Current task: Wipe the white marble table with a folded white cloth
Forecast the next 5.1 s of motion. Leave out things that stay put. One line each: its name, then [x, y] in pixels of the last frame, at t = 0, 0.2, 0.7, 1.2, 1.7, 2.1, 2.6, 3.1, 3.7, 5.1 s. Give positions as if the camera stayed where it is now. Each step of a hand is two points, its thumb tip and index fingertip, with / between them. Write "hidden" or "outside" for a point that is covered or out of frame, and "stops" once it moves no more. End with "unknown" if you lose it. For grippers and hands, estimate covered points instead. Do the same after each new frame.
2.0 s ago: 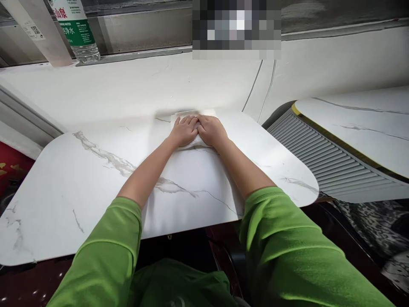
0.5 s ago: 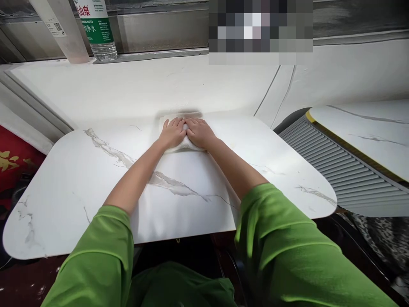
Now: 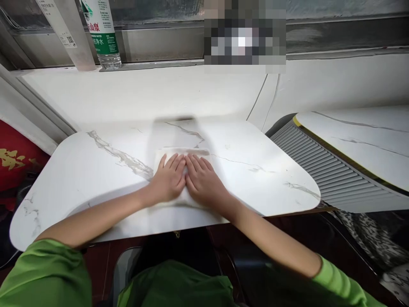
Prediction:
folded white cloth: [182, 177] [179, 192] [170, 148] [169, 138] [167, 196] [157, 168] [151, 138] [137, 180] [132, 141] [95, 172]
left hand: [184, 174]/[186, 161] [183, 192]/[185, 174] [168, 146]/[172, 138] [168, 137]/[172, 130] [170, 195]/[173, 177] [157, 167]/[161, 155] [150, 136]/[154, 129] [135, 182]/[141, 166] [130, 140]/[136, 132] [91, 172]/[98, 158]
right hand: [187, 174]/[184, 159] [186, 191]/[180, 172] [174, 144]/[168, 137] [173, 135]/[170, 128] [173, 194]/[168, 174] [162, 166]/[158, 153] [156, 135]/[152, 129] [137, 181]/[138, 163] [136, 138]/[134, 136] [93, 170]/[96, 158]

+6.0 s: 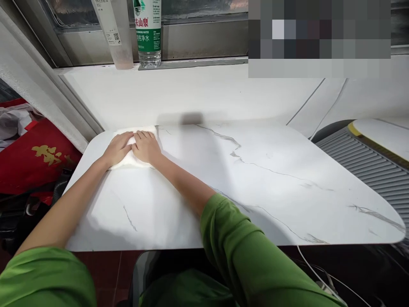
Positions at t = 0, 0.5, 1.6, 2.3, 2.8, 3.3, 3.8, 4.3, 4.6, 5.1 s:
folded white cloth: [132, 147] [102, 202] [124, 140] [158, 203] [165, 147] [171, 141] [211, 184] [204, 138] [204, 132] [231, 182]
left hand: [132, 145]/[136, 135] [100, 202]/[107, 181] [121, 137]/[126, 130] [155, 203]/[159, 181] [164, 147]/[166, 138] [170, 141]/[173, 134] [215, 186]/[214, 169] [202, 135]/[205, 128] [203, 131]/[204, 125] [240, 184]/[233, 165]
right hand: [135, 144]/[135, 136] [98, 203]/[105, 179] [125, 135]/[125, 131] [158, 203]/[154, 181] [170, 145]/[164, 139] [176, 140]/[171, 134] [220, 185]/[209, 168] [208, 133]/[200, 130] [209, 130]/[200, 127] [244, 181]/[232, 165]

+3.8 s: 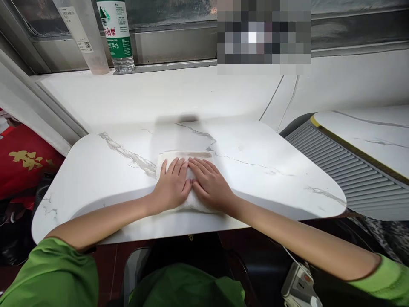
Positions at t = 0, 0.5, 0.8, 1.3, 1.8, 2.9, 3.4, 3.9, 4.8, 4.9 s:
folded white cloth: [187, 178] [183, 137] [183, 132] [205, 175] [215, 165] [233, 168] [290, 187] [258, 148] [242, 130] [241, 131]
left hand: [189, 179]/[189, 164] [180, 134]/[183, 128] [181, 131]/[183, 125] [211, 177]/[207, 160] [218, 165]/[217, 153] [238, 169]/[233, 155] [301, 188]/[294, 172] [264, 148]/[264, 139] [244, 125]/[244, 120] [243, 130]/[243, 123]
right hand: [193, 179]/[185, 164] [186, 132]/[179, 129] [187, 129]/[180, 127] [215, 174]/[206, 160] [222, 162]/[212, 152] [241, 168]/[231, 155] [302, 184]/[281, 169] [267, 146]/[254, 136] [247, 125]/[239, 118] [247, 128]/[239, 120]

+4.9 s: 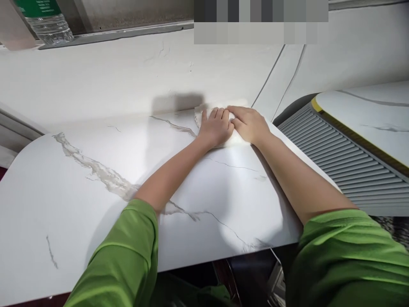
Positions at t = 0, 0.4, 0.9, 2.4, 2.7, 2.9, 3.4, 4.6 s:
folded white cloth: [225, 125] [222, 170] [207, 179] [186, 193] [180, 187] [172, 162] [166, 134] [143, 196]
left hand: [227, 123]/[228, 114] [224, 174]/[224, 156] [208, 184]/[213, 163] [188, 200]/[190, 174] [183, 190]/[184, 167] [172, 162]/[175, 147] [163, 133]/[168, 122] [140, 200]/[148, 177]
right hand: [232, 120]/[223, 110] [229, 170]/[221, 152] [215, 178]/[203, 160] [192, 192]/[186, 171] [187, 183]/[176, 171] [177, 158]/[170, 150] [169, 131]/[163, 126] [146, 193]/[144, 172]

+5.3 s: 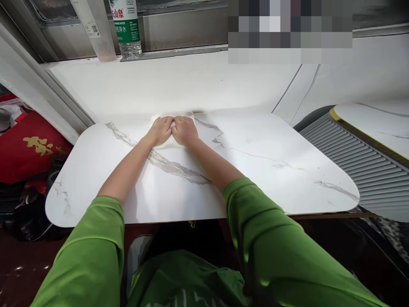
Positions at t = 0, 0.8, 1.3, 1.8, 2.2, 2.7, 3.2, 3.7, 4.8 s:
folded white cloth: [173, 130] [168, 144] [156, 162] [151, 146] [150, 135] [151, 132] [160, 148] [184, 167] [186, 131]
left hand: [171, 127]/[176, 123] [166, 143]/[172, 134] [153, 163]/[159, 150] [150, 145]/[156, 138] [149, 134]/[155, 129] [148, 131]/[154, 124] [158, 148]/[163, 138] [185, 168]/[186, 153] [185, 130]/[190, 124]
right hand: [175, 126]/[171, 124] [172, 141]/[169, 133] [160, 159]/[156, 148] [154, 142]/[152, 137] [154, 132]/[151, 130] [154, 129]/[150, 126] [164, 145]/[160, 138] [190, 164]/[181, 154] [190, 129]/[185, 126]

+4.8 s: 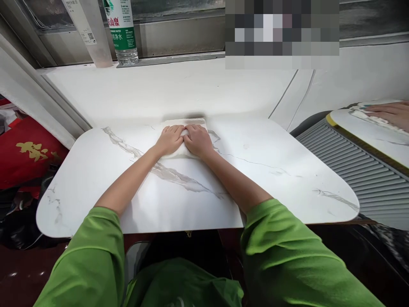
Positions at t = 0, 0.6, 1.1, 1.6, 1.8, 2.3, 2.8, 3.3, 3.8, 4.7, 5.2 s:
folded white cloth: [183, 137] [198, 175] [199, 160] [197, 137] [197, 136] [222, 164] [249, 181] [230, 146] [223, 134] [290, 185] [281, 158]
left hand: [182, 136]/[187, 130] [201, 176]/[204, 162] [200, 157]/[203, 147] [197, 134]/[201, 128] [197, 134]/[200, 126] [228, 164]/[224, 151] [253, 180]/[251, 166] [231, 142]/[233, 135] [224, 132]/[224, 125] [306, 188]/[295, 171] [285, 156]/[283, 143]
right hand: [187, 135]/[182, 132] [205, 173]/[197, 160] [205, 156]/[197, 147] [201, 133]/[195, 130] [202, 132]/[195, 129] [230, 161]/[220, 151] [256, 174]/[241, 161] [235, 141]/[226, 136] [228, 131]/[220, 126] [301, 183]/[282, 167] [287, 154]/[271, 142]

